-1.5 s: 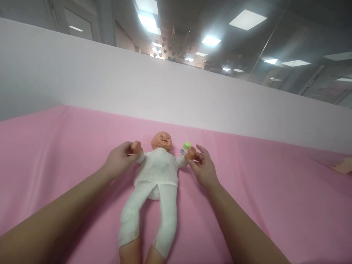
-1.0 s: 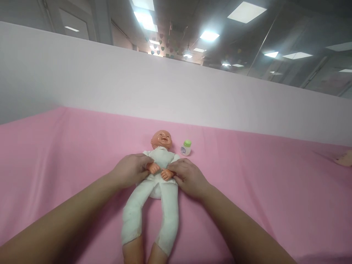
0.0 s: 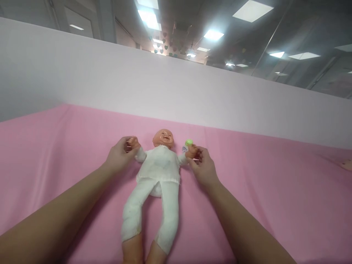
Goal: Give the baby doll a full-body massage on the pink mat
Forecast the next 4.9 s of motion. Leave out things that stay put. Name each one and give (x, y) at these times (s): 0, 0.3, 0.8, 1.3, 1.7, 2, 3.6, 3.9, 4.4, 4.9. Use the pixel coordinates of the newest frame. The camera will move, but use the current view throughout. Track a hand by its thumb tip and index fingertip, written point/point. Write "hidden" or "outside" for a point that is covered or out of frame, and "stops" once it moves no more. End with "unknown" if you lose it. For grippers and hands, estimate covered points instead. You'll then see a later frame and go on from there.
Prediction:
baby doll in white outfit: (159, 172) (159, 173) (159, 172) (159, 173) (158, 172) (158, 173) (169, 171) (171, 170) (167, 171) (167, 173)
left hand: (139, 150)/(136, 144) (148, 169)/(155, 164) (136, 148)/(134, 147) (135, 147)/(131, 148) (147, 166)/(154, 161) (149, 164)/(152, 161) (164, 208)/(186, 208) (151, 173)/(165, 164) (158, 183)/(166, 163) (169, 228)/(186, 215)
right hand: (188, 159)/(192, 149) (176, 174)/(169, 168) (195, 154)/(198, 147) (197, 154)/(205, 149) (177, 171)/(170, 164) (176, 171)/(171, 164) (202, 155)/(210, 148) (184, 158)/(185, 149) (176, 164)/(176, 154) (201, 155)/(203, 156)

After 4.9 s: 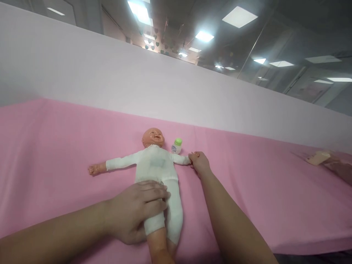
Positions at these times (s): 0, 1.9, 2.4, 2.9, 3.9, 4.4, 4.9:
left hand: (156, 227)/(173, 213) (154, 216)/(161, 197) (148, 167)/(153, 157) (149, 212)/(158, 191) (152, 181)/(156, 164) (154, 240)/(163, 218) (153, 205)/(161, 180)
right hand: (190, 153)/(193, 154) (188, 153)/(192, 150) (163, 163)/(158, 155) (190, 152)/(195, 146) (165, 162)/(161, 154) (191, 151)/(197, 148) (184, 152)/(191, 145)

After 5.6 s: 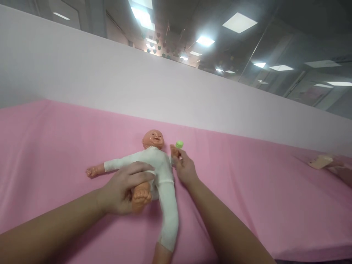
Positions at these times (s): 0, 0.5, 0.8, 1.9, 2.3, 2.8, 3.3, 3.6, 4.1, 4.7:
baby doll in white outfit: (153, 174) (154, 173) (154, 174) (153, 174) (154, 173) (153, 175) (153, 174) (153, 174) (146, 172) (145, 172)
left hand: (149, 197)/(159, 179) (158, 247)/(166, 233) (156, 210)/(164, 186) (158, 246)/(166, 229) (154, 202)/(159, 181) (151, 180)/(157, 169) (149, 245)/(155, 229) (145, 253)/(150, 235) (146, 196)/(146, 192) (139, 165)/(130, 168)
right hand: (175, 158)/(175, 148) (189, 156)/(195, 152) (185, 153)/(188, 149) (189, 158)/(193, 156) (182, 154)/(186, 147) (167, 164)/(163, 153) (194, 155)/(199, 150) (182, 163)/(182, 151) (163, 187)/(158, 162) (141, 212)/(131, 192)

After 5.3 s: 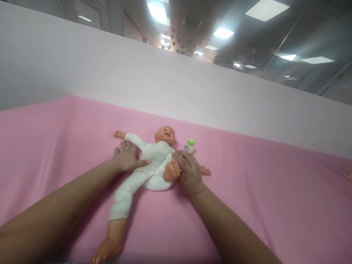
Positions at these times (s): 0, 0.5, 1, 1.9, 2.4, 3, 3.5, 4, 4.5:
left hand: (149, 162)/(134, 143) (152, 162)/(154, 141) (148, 163)/(164, 148) (137, 135)/(136, 134) (153, 154)/(165, 147) unknown
right hand: (173, 166)/(172, 155) (166, 173)/(165, 158) (170, 171)/(166, 160) (143, 236)/(140, 221) (167, 177)/(167, 164) (144, 233)/(152, 227) (133, 243)/(135, 236) (156, 189)/(160, 175) (140, 229)/(151, 210)

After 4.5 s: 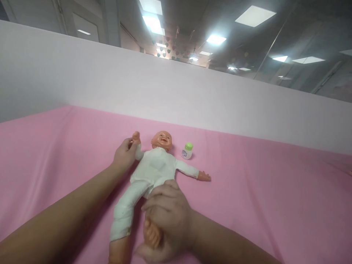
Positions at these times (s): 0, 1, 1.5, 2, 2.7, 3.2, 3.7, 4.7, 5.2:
left hand: (137, 143)/(137, 144) (156, 158)/(159, 151) (150, 150)/(152, 147) unknown
right hand: (135, 246)/(147, 224) (157, 208)/(154, 189) (148, 212)/(153, 200) outside/(131, 263) (156, 197)/(159, 182) (150, 230)/(157, 200) outside/(136, 259) (151, 213)/(156, 192) outside/(138, 259)

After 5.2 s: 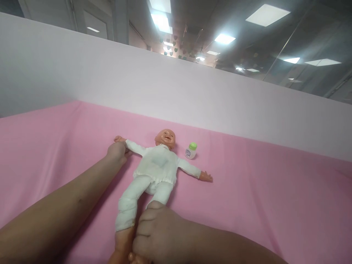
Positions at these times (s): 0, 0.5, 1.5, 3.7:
baby doll in white outfit: (156, 172) (156, 169) (156, 169) (149, 169)
left hand: (128, 144)/(126, 141) (154, 152)/(157, 144) unknown
right hand: outside/(140, 250) (151, 219)/(157, 192) outside/(149, 246) (172, 170)/(174, 155)

